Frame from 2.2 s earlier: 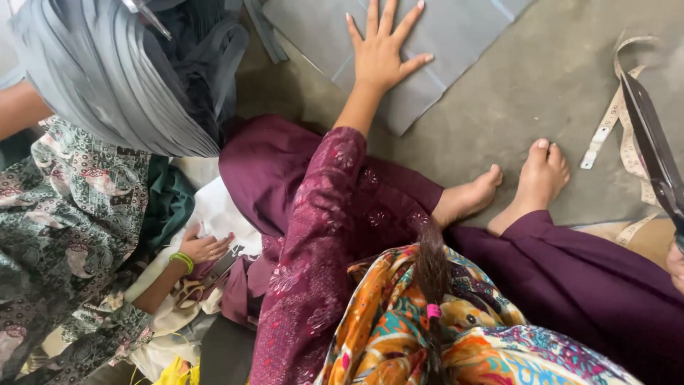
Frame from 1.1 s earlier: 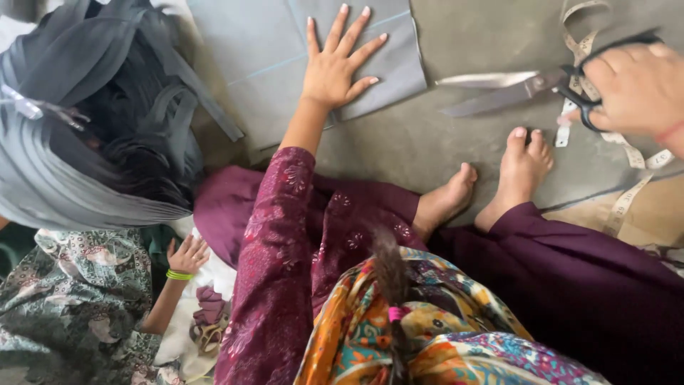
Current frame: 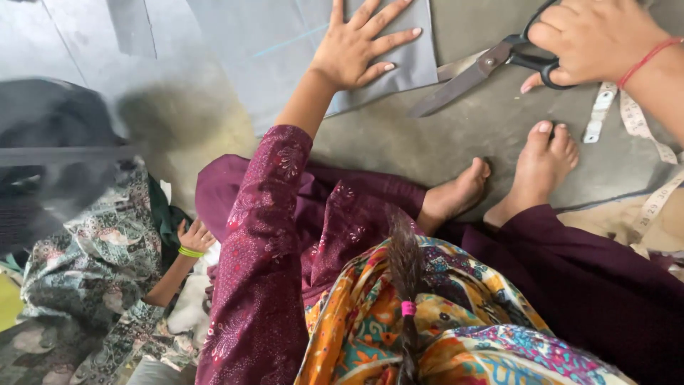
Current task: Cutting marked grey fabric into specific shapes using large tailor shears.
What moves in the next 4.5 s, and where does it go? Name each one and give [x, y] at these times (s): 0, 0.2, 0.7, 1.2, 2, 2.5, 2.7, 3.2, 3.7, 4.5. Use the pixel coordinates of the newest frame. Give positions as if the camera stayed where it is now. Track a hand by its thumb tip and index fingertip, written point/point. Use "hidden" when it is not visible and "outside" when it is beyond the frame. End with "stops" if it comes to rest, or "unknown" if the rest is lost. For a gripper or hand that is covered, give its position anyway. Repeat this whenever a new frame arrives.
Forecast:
large black-handled tailor shears: [495, 58] [495, 57] [479, 69] [449, 86] [400, 104] [366, 118] [356, 121] [363, 127] [370, 131] [562, 89]
grey fabric panel with blue chalk cross: [321, 32] [320, 36] [325, 41] [322, 46] [321, 54] [323, 56] [335, 49] [323, 47] [332, 47] [353, 45]
left hand: [393, 68]/[417, 30] [394, 69]/[418, 30] [399, 68]/[422, 28] [402, 72]/[423, 33] [401, 75]/[418, 32] [404, 72]/[419, 29] [406, 67]/[424, 25] [403, 65]/[422, 24] [411, 70]/[431, 28] [415, 80]/[423, 62]
right hand: [530, 80]/[553, 41] [530, 79]/[560, 44] [506, 95]/[530, 54] [477, 112]/[500, 75] [424, 127]/[445, 93] [393, 140]/[407, 107] [378, 150]/[392, 113] [363, 144]/[367, 127] [385, 148]/[395, 137] [603, 106]/[617, 89]

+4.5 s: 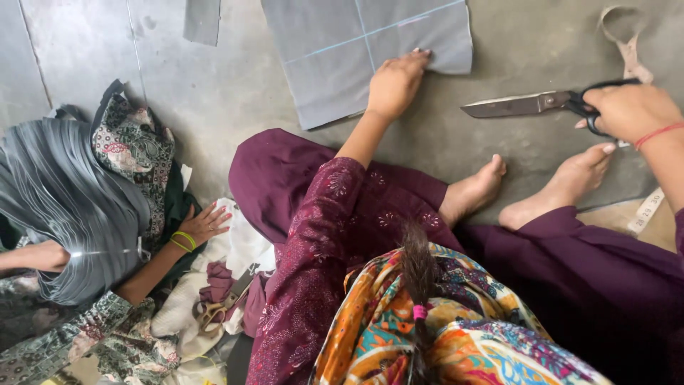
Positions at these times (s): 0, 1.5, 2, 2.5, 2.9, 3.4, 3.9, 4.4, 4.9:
large black-handled tailor shears: [550, 102] [581, 69] [580, 67] [584, 91] [547, 95] [457, 179] [434, 132] [437, 112] [436, 118]
grey fabric panel with blue chalk cross: [366, 35] [371, 4] [381, 7] [349, 11] outside [371, 17] [379, 32] stops
left hand: [420, 76]/[430, 59] [421, 35]/outside [375, 68]/[383, 8] [423, 33]/outside [438, 29]/outside [419, 51]/[396, 10] [405, 88]/[414, 77] [412, 87]/[424, 78] [416, 88]/[424, 80]

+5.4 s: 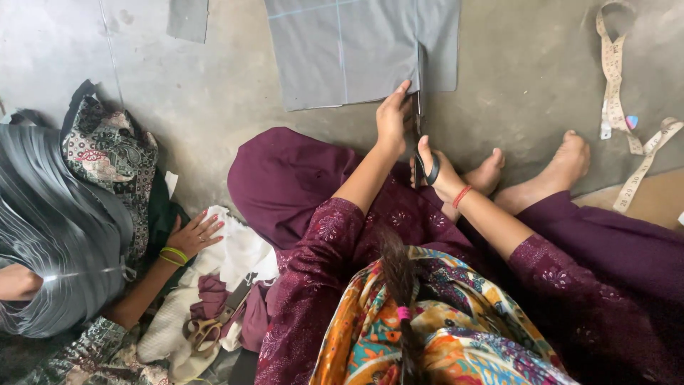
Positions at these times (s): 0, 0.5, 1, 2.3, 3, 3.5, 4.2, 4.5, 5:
large black-handled tailor shears: [418, 123] [421, 103] [416, 110] [422, 58] [419, 33] [415, 18] outside outside outside
grey fabric panel with blue chalk cross: [361, 30] [358, 27] [357, 20] [353, 9] [347, 9] [343, 12] [340, 9] stops
left hand: [401, 90]/[408, 82] [400, 92]/[408, 81] [401, 93]/[409, 83] [402, 97]/[412, 89] [400, 100]/[411, 92] [400, 102]/[411, 96] stops
right hand: [425, 138]/[413, 165] [428, 115]/[412, 144] [423, 119]/[412, 146] [426, 74]/[414, 111] [422, 53]/[413, 92] [421, 36]/[414, 79] [417, 3]/[411, 53] outside/[411, 45] outside/[405, 16]

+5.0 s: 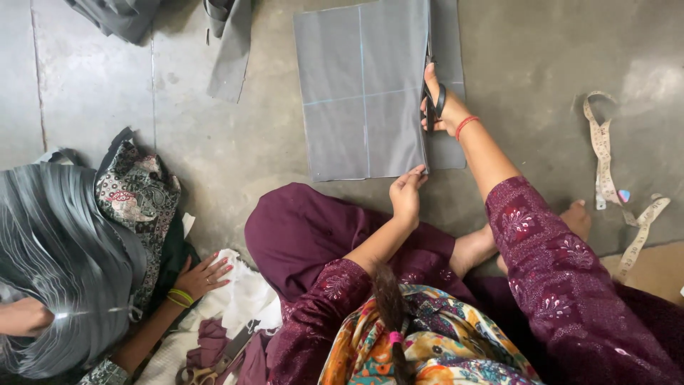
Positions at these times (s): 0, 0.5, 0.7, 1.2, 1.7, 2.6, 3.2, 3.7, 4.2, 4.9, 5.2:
large black-handled tailor shears: [429, 59] [429, 56] [429, 41] [432, 43] [431, 39] [448, 18] [463, 48] [590, 79] [598, 81] stops
grey fabric panel with blue chalk cross: [366, 93] [364, 93] [364, 93] [365, 92] [366, 89] [372, 87] [375, 85] [359, 75] [361, 59] [376, 71] [376, 71]
grey fabric strip: hidden hidden hidden hidden [489, 78] [489, 78] [489, 78] [629, 116] [616, 111] [589, 105] [589, 105]
left hand: [416, 173]/[424, 167] [416, 173]/[423, 167] [416, 174]/[424, 167] [418, 175]/[425, 167] [417, 174]/[423, 166] [423, 175]/[429, 166] [424, 171]/[429, 162] [407, 150]/[411, 143] [403, 139]/[405, 129] [425, 137]/[426, 127] [385, 96]/[383, 83]
right hand: [432, 67]/[422, 102] [427, 64]/[424, 100] [429, 48]/[425, 88] [424, 54]/[428, 89] [429, 50]/[423, 86] [448, 27]/[441, 68] [463, 59]/[461, 95] [577, 92]/[557, 122] [583, 89]/[560, 120] [569, 88]/[553, 123] [569, 90]/[554, 124]

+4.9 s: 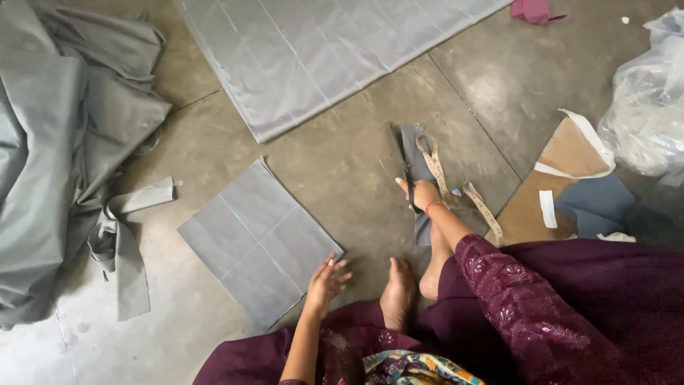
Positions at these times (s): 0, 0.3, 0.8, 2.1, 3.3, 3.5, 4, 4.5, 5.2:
large black-handled tailor shears: [406, 168] [408, 166] [409, 169] [318, 214] [279, 196] [280, 195] [286, 199] [338, 226] [356, 239]
grey fabric panel with blue chalk cross: [261, 242] [261, 242] [263, 238] [245, 253] [238, 257] [238, 257] [241, 260] [246, 260] [264, 264]
left hand: [326, 261]/[327, 252] [279, 250]/[275, 241] [277, 255]/[248, 247] [337, 273]/[311, 241] [326, 273]/[291, 245] [326, 273]/[292, 245] [328, 275]/[293, 247] [338, 271]/[304, 246] [278, 267]/[255, 248]
right hand: [396, 178]/[408, 200] [397, 179]/[409, 200] [401, 185]/[412, 203] [325, 220]/[337, 240] [279, 203]/[299, 221] [281, 204]/[303, 220] [291, 202]/[303, 223] [345, 229]/[351, 251] [368, 245]/[369, 267]

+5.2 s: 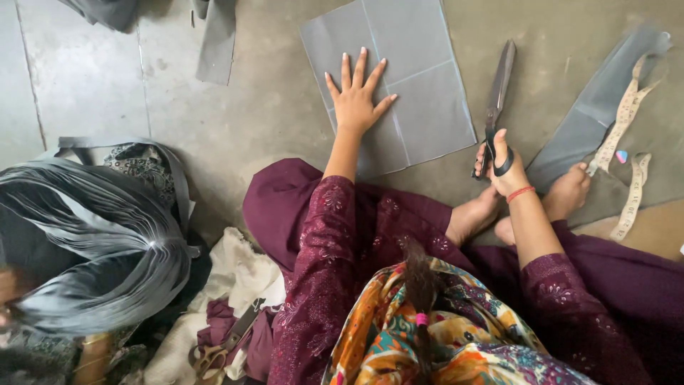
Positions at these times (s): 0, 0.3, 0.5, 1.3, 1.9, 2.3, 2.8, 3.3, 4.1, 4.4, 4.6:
large black-handled tailor shears: [493, 115] [494, 115] [494, 117] [486, 116] [506, 112] [456, 139] [433, 168] [439, 155] [434, 150] stops
grey fabric panel with blue chalk cross: [387, 86] [374, 80] [369, 66] [388, 65] [406, 49] [414, 33] [430, 58] [422, 68] [422, 72] stops
left hand: [395, 98]/[383, 61] [386, 84]/[363, 52] [369, 67]/[328, 54] [377, 91]/[340, 71] [406, 93]/[384, 63] [413, 81]/[390, 53] [421, 153]/[410, 131] [420, 166]/[416, 126] unknown
right hand: [505, 130]/[483, 153] [505, 131]/[483, 153] [503, 132]/[481, 153] [490, 131]/[471, 153] [526, 118]/[482, 131] [461, 146]/[435, 173] [445, 178]/[427, 208] [451, 166]/[435, 196] [439, 166]/[431, 190] stops

